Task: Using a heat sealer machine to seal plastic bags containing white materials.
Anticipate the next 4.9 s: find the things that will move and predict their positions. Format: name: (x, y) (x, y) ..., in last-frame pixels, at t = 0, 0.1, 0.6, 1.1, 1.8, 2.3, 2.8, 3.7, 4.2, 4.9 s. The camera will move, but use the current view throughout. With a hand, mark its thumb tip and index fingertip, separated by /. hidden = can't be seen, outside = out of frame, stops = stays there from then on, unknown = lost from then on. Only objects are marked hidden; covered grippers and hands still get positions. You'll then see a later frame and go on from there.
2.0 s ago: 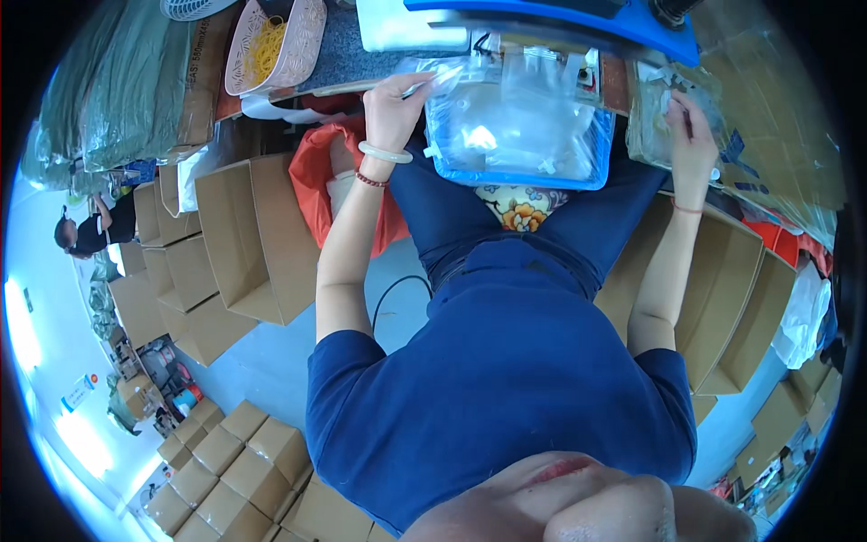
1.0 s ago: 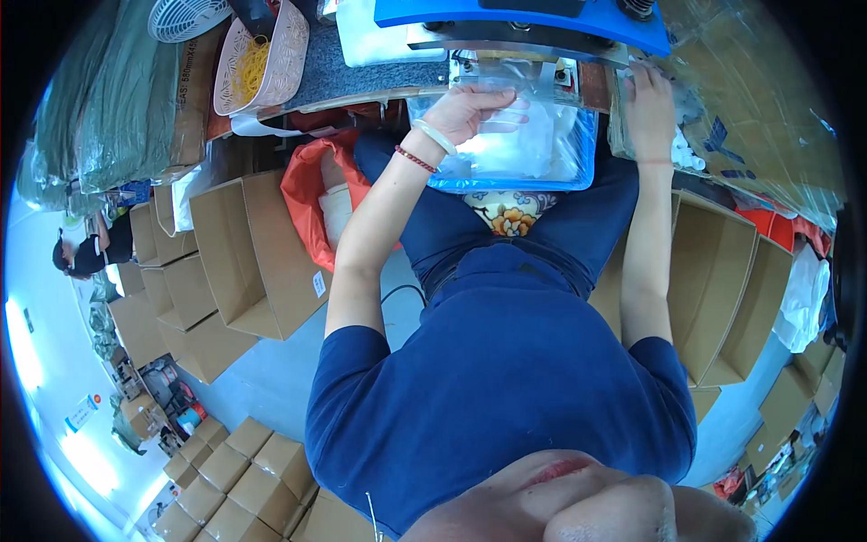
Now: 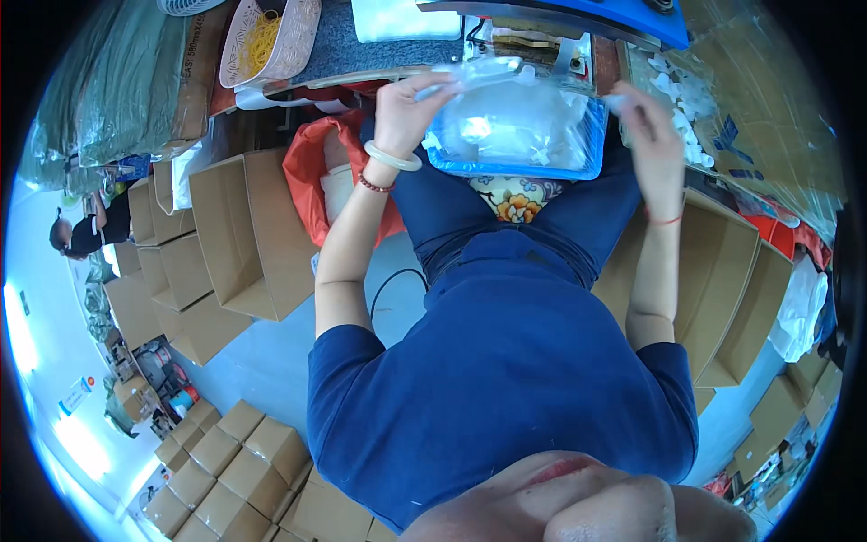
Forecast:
clear plastic pouch: (474, 75) (501, 94) (515, 132) (527, 98) hidden hidden hidden hidden hidden hidden
white plastic spout: (615, 103) (571, 112) (544, 100) hidden hidden hidden hidden hidden hidden hidden
clear plastic pouch: hidden hidden hidden hidden hidden (402, 17) (438, 64) (530, 91) (527, 87) hidden
clear plastic pouch: hidden hidden hidden hidden hidden hidden hidden hidden (402, 49) (494, 78)
left hand: (450, 88)/(447, 75) (476, 100)/(476, 88) (516, 134)/(524, 136) (515, 99)/(525, 93) (476, 158)/(481, 139) (439, 20)/outside (425, 73)/(423, 62) (525, 74)/(536, 82) (429, 71)/(425, 48) (481, 93)/(479, 82)
right hand: (624, 105)/(622, 86) (579, 124)/(577, 103) (554, 109)/(550, 92) (644, 77)/(650, 61) (654, 75)/(661, 62) (654, 71)/(660, 62) (627, 103)/(631, 89) (645, 89)/(647, 74) (649, 84)/(654, 70) (578, 128)/(582, 108)

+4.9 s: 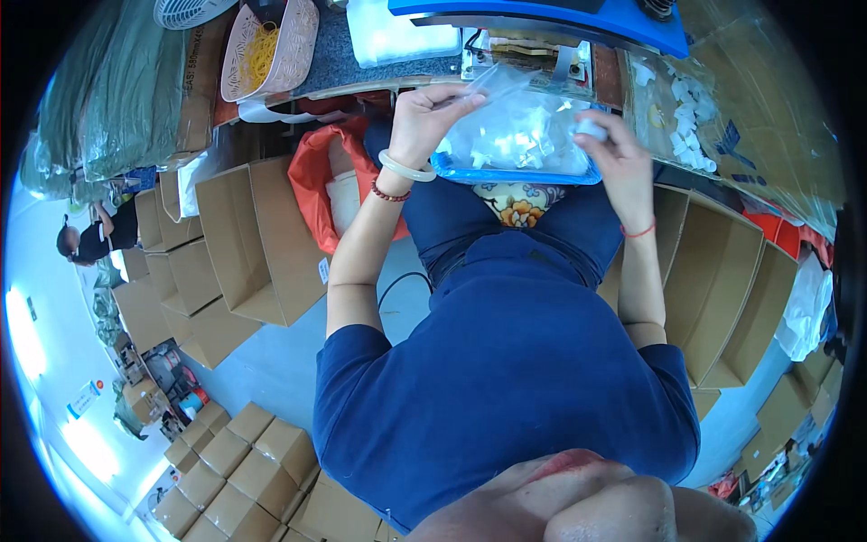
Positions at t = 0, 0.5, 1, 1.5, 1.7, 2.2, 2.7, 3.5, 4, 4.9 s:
clear plastic pouch: (490, 92) (519, 140) (530, 96) (524, 93) hidden hidden hidden hidden hidden hidden
white plastic spout: (589, 129) (551, 112) hidden hidden hidden hidden hidden hidden hidden hidden
clear plastic pouch: hidden hidden hidden (426, 72) (489, 90) (521, 123) (520, 95) hidden hidden hidden
white plastic spout: hidden hidden hidden (587, 105) (539, 89) (541, 64) hidden hidden hidden hidden
clear plastic pouch: hidden hidden hidden hidden hidden hidden hidden (426, 79) (519, 108) (531, 97)
white plastic spout: hidden hidden hidden hidden hidden hidden hidden (660, 86) (555, 85) hidden
left hand: (479, 104)/(478, 92) (515, 141)/(521, 143) (515, 95)/(524, 97) (419, 88)/(416, 77) (461, 105)/(457, 93) (517, 101)/(528, 104) (452, 43)/(453, 46) (440, 88)/(440, 75) (504, 119)/(504, 111) (450, 46)/(439, 34)
right hand: (577, 136)/(581, 116) (555, 118)/(557, 95) (637, 72)/(641, 57) (588, 115)/(591, 93) (538, 112)/(543, 80) (580, 85)/(580, 70) (649, 83)/(653, 69) (660, 87)/(663, 71) (568, 103)/(573, 78) (648, 93)/(658, 78)

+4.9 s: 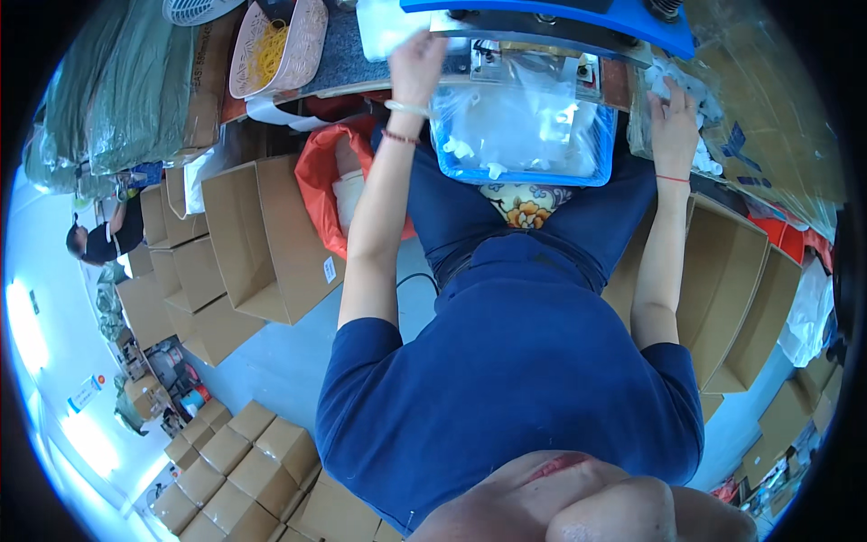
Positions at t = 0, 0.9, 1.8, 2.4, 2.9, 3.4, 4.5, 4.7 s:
clear plastic pouch: (400, 30) (519, 141) (532, 98) hidden hidden hidden hidden hidden
clear plastic pouch: hidden hidden (428, 77) (522, 137) (533, 93) (533, 93) hidden hidden
white plastic spout: hidden hidden (603, 108) (554, 101) hidden hidden hidden hidden
clear plastic pouch: hidden hidden hidden hidden hidden (462, 81) (534, 91) (534, 91)
clear plastic pouch: hidden hidden hidden hidden hidden hidden (402, 31) (415, 63)
white plastic spout: hidden hidden hidden hidden hidden hidden (660, 82) (652, 100)
left hand: (459, 46)/(448, 34) (515, 140)/(523, 137) (428, 90)/(425, 80) (520, 139)/(528, 139) (475, 55)/(469, 50) (451, 92)/(446, 84) (453, 61)/(436, 30) (427, 83)/(423, 71)
right hand: (654, 95)/(665, 80) (557, 113)/(552, 97) (601, 117)/(603, 94) (554, 105)/(551, 92) (650, 77)/(651, 66) (556, 132)/(556, 112) (653, 91)/(660, 76) (645, 107)/(653, 83)

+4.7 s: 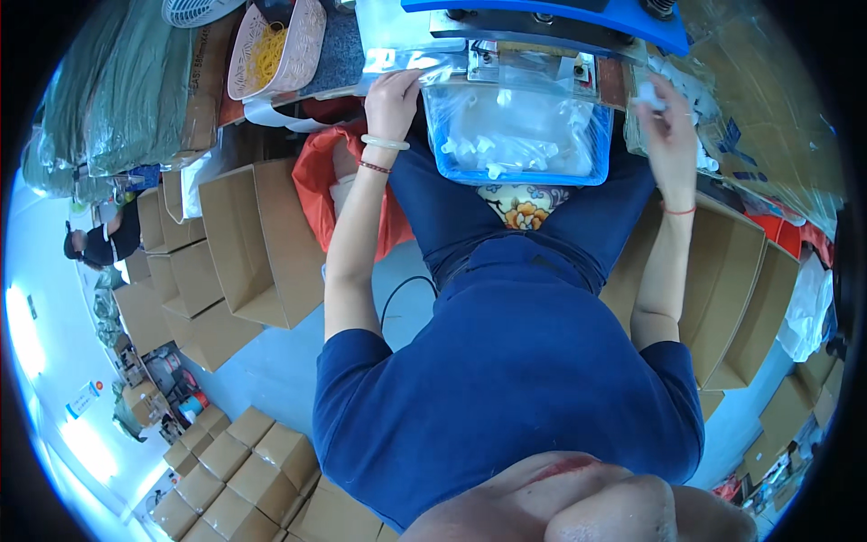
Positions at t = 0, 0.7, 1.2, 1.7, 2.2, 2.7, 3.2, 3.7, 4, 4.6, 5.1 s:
clear plastic pouch: (413, 64) (515, 136) (533, 100) (529, 87) hidden hidden hidden hidden hidden hidden hidden
white plastic spout: (648, 98) (541, 112) hidden hidden hidden hidden hidden hidden hidden hidden hidden
clear plastic pouch: hidden hidden hidden (449, 77) (518, 135) (535, 97) (529, 92) hidden hidden hidden hidden
white plastic spout: hidden hidden hidden (581, 113) (545, 109) hidden hidden hidden hidden hidden hidden
clear plastic pouch: hidden hidden hidden hidden hidden hidden (432, 74) (520, 137) (522, 139) (514, 139) (528, 111)
white plastic spout: hidden hidden hidden hidden hidden hidden (573, 114) (553, 104) (557, 113) (545, 100) hidden
left hand: (425, 84)/(421, 72) (505, 141)/(510, 138) (498, 70)/(500, 69) (445, 93)/(439, 87) (511, 143)/(519, 139) (509, 88)/(511, 86) (427, 88)/(425, 81) (506, 137)/(510, 137) (513, 144)/(519, 145) (512, 133)/(519, 137) (519, 108)/(530, 108)
right hand: (641, 105)/(648, 81) (545, 125)/(541, 100) (642, 79)/(644, 67) (588, 115)/(583, 95) (551, 114)/(545, 93) (647, 93)/(647, 76) (575, 123)/(576, 102) (556, 109)/(554, 89) (560, 121)/(559, 108) (547, 117)/(544, 102) (648, 76)/(653, 60)

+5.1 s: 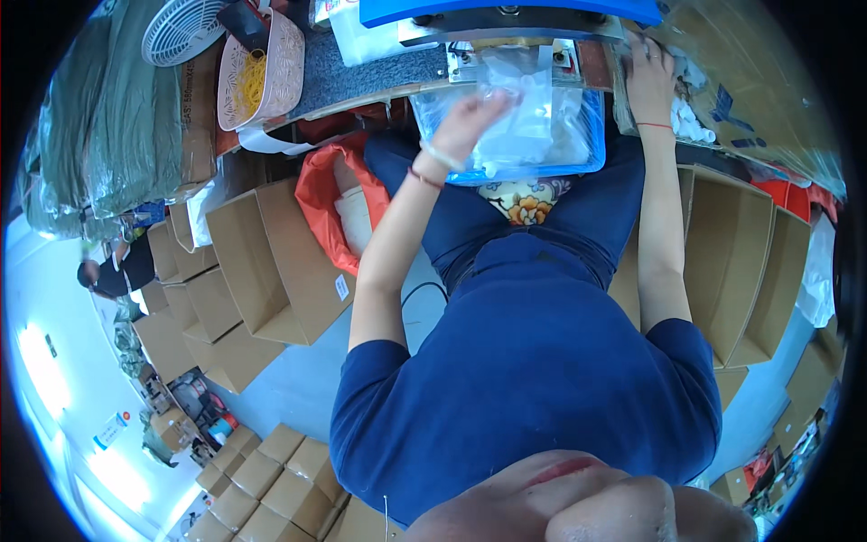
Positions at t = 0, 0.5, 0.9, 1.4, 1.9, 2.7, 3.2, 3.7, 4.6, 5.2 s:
clear plastic pouch: hidden hidden (366, 29) (393, 51) (475, 97) (522, 90) (513, 86) hidden hidden hidden
clear plastic pouch: hidden hidden hidden hidden hidden hidden (393, 67) (477, 102) (511, 93) hidden
white plastic spout: hidden hidden hidden hidden hidden hidden (645, 67) (510, 81) hidden hidden
left hand: (505, 104)/(516, 102) (493, 143)/(490, 133) (405, 41)/(399, 30) (427, 64)/(400, 37) (455, 104)/(449, 95) (503, 71)/(517, 71) (425, 86)/(423, 70) (465, 111)/(462, 100) (471, 82)/(462, 70) (455, 109)/(451, 98)
right hand: (632, 52)/(634, 35) (628, 61)/(629, 45) (627, 47)/(635, 35) (635, 48)/(642, 37) (545, 121)/(541, 100) (648, 93)/(646, 75) (642, 74)/(642, 57) (526, 97)/(521, 72) (631, 57)/(634, 44) (535, 102)/(532, 82)

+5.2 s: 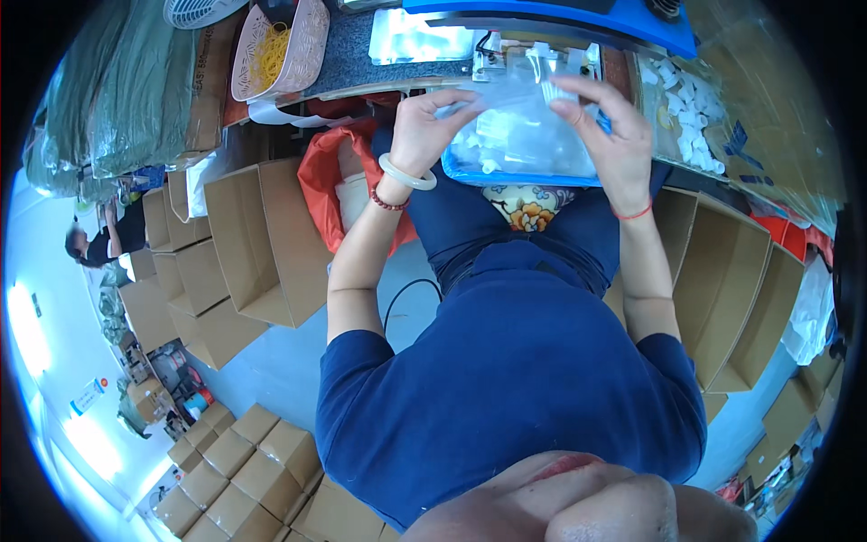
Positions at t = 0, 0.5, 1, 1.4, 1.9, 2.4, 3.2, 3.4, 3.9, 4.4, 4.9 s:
clear plastic pouch: (504, 102) (532, 126) (537, 94) (537, 94) hidden hidden hidden hidden hidden hidden hidden
white plastic spout: (558, 92) (553, 65) hidden hidden hidden hidden hidden hidden hidden hidden hidden
clear plastic pouch: hidden hidden (417, 40) (446, 81) (517, 141) (533, 103) hidden hidden hidden hidden hidden
clear plastic pouch: hidden hidden hidden hidden hidden hidden (502, 105) (521, 141) (540, 103) (536, 93) hidden
white plastic spout: hidden hidden hidden hidden hidden hidden (545, 89) (551, 118) hidden hidden hidden
clear plastic pouch: hidden hidden hidden hidden hidden hidden hidden hidden hidden (419, 60) (506, 105)
white plastic spout: hidden hidden hidden hidden hidden hidden hidden hidden hidden (661, 83) (543, 98)
left hand: (476, 108)/(473, 96) (525, 111)/(536, 114) (458, 54)/(444, 42) (446, 90)/(443, 80) (516, 139)/(523, 139) (501, 79)/(504, 80) (489, 114)/(490, 101) (510, 133)/(516, 130) (525, 80)/(537, 84) (431, 81)/(433, 68) (502, 116)/(503, 107)
right hand: (559, 113)/(559, 92) (595, 85)/(595, 70) (651, 78)/(659, 62) (570, 119)/(574, 97) (556, 117)/(550, 101) (651, 89)/(650, 79) (555, 111)/(552, 85) (558, 117)/(553, 98) (649, 69)/(650, 57) (658, 93)/(655, 76) (557, 111)/(558, 88)

